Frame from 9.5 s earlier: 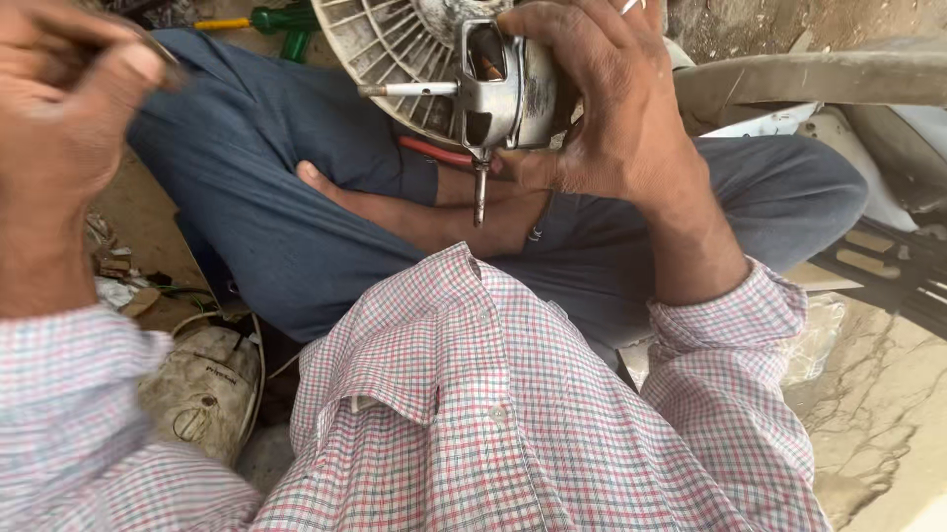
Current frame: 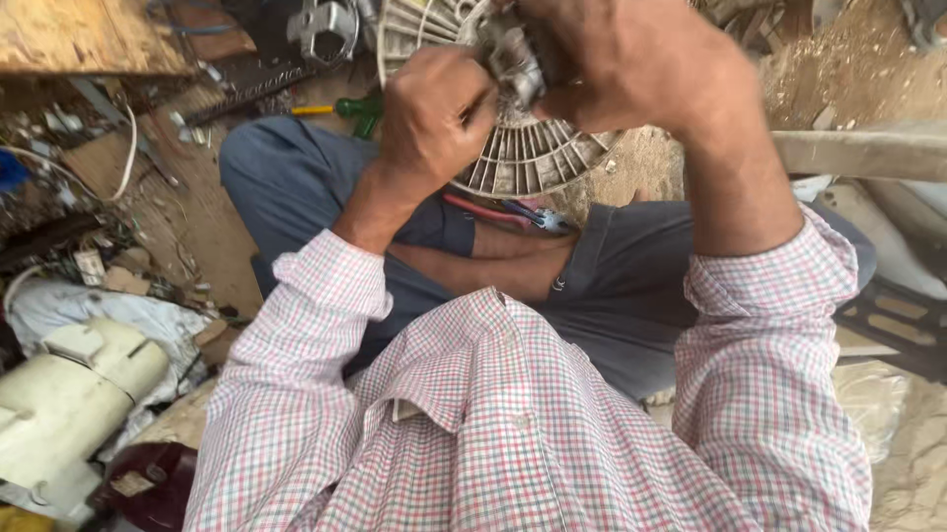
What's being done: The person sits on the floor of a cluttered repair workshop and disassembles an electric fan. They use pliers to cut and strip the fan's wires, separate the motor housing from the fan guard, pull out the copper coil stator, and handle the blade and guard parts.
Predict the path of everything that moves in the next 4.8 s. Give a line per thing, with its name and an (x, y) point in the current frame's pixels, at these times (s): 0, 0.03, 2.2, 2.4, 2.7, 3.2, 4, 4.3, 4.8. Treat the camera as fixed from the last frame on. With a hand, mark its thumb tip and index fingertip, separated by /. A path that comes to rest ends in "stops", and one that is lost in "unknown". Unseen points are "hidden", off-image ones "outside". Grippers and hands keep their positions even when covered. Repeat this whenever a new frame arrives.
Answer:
metal fan motor with shaft: (525, 56) (524, 54) hidden (533, 60) (538, 57) (543, 43) (554, 38) stops
left hand: (476, 91)/(466, 84) (479, 94)/(469, 85) (469, 93)/(454, 86) (473, 97)/(466, 94) (480, 91)/(473, 81) (486, 119)/(477, 108) (481, 95)/(464, 99) (506, 72)/(490, 64) (509, 72)/(496, 65)

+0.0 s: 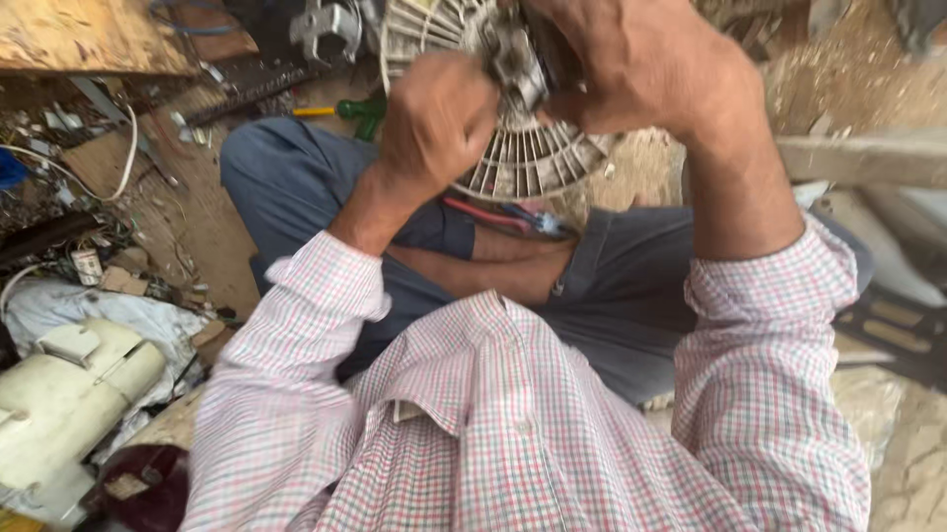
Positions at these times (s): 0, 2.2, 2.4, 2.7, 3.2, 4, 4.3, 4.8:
metal fan motor with shaft: (527, 59) hidden (536, 65) (540, 63) (546, 48) (556, 43) stops
left hand: (481, 98)/(471, 89) (471, 97)/(457, 90) (475, 101)/(468, 98) (482, 95)/(475, 85) (488, 123)/(479, 112) (483, 99)/(466, 103) (508, 76)/(492, 68) (511, 77)/(498, 70)

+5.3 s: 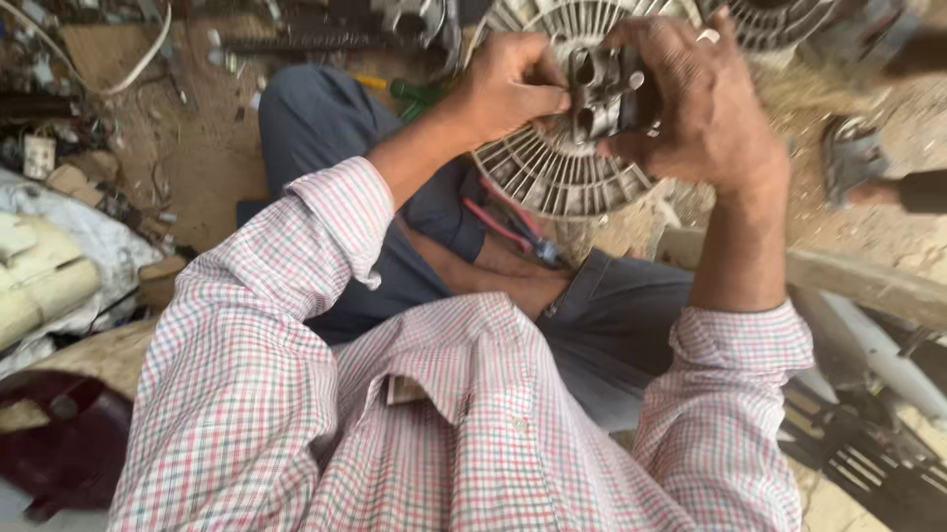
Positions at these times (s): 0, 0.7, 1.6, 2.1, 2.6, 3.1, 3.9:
metal fan motor with shaft: (610, 92) (612, 94) (610, 95) (608, 99) (598, 109) (602, 110) (579, 115)
left hand: (557, 113)/(548, 106) (558, 114)/(553, 104) (519, 132)/(499, 62) (590, 159)/(592, 22) (572, 154)/(579, 38) (554, 167)/(559, 40) (544, 171)/(543, 49)
right hand: (598, 155)/(618, 37) (601, 154)/(619, 43) (602, 154)/(622, 37) (616, 150)/(639, 53) (619, 148)/(635, 70) (627, 155)/(638, 63) (598, 151)/(609, 68)

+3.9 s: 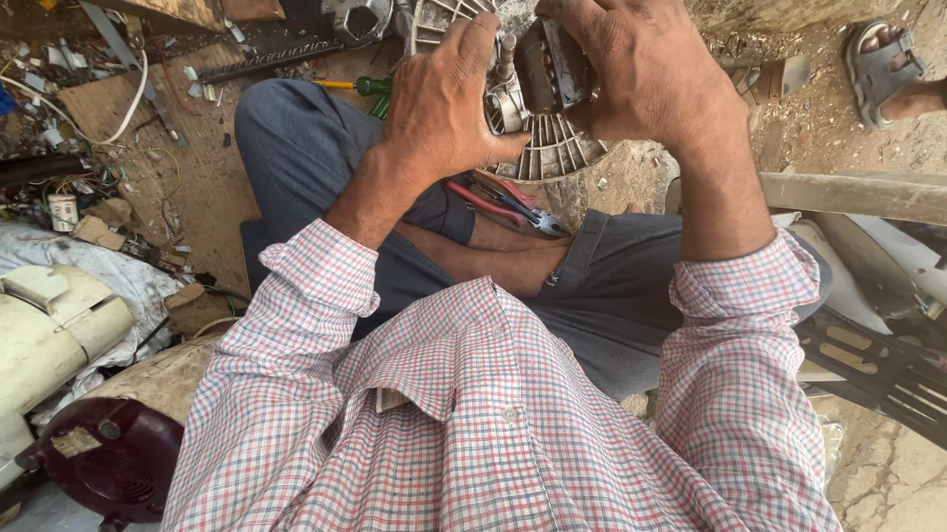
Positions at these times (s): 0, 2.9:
metal fan motor with shaft: (542, 71) (593, 54)
left hand: (522, 138)/(490, 10) (399, 60)/(372, 10)
right hand: (571, 105)/(559, 14) (560, 131)/(646, 22)

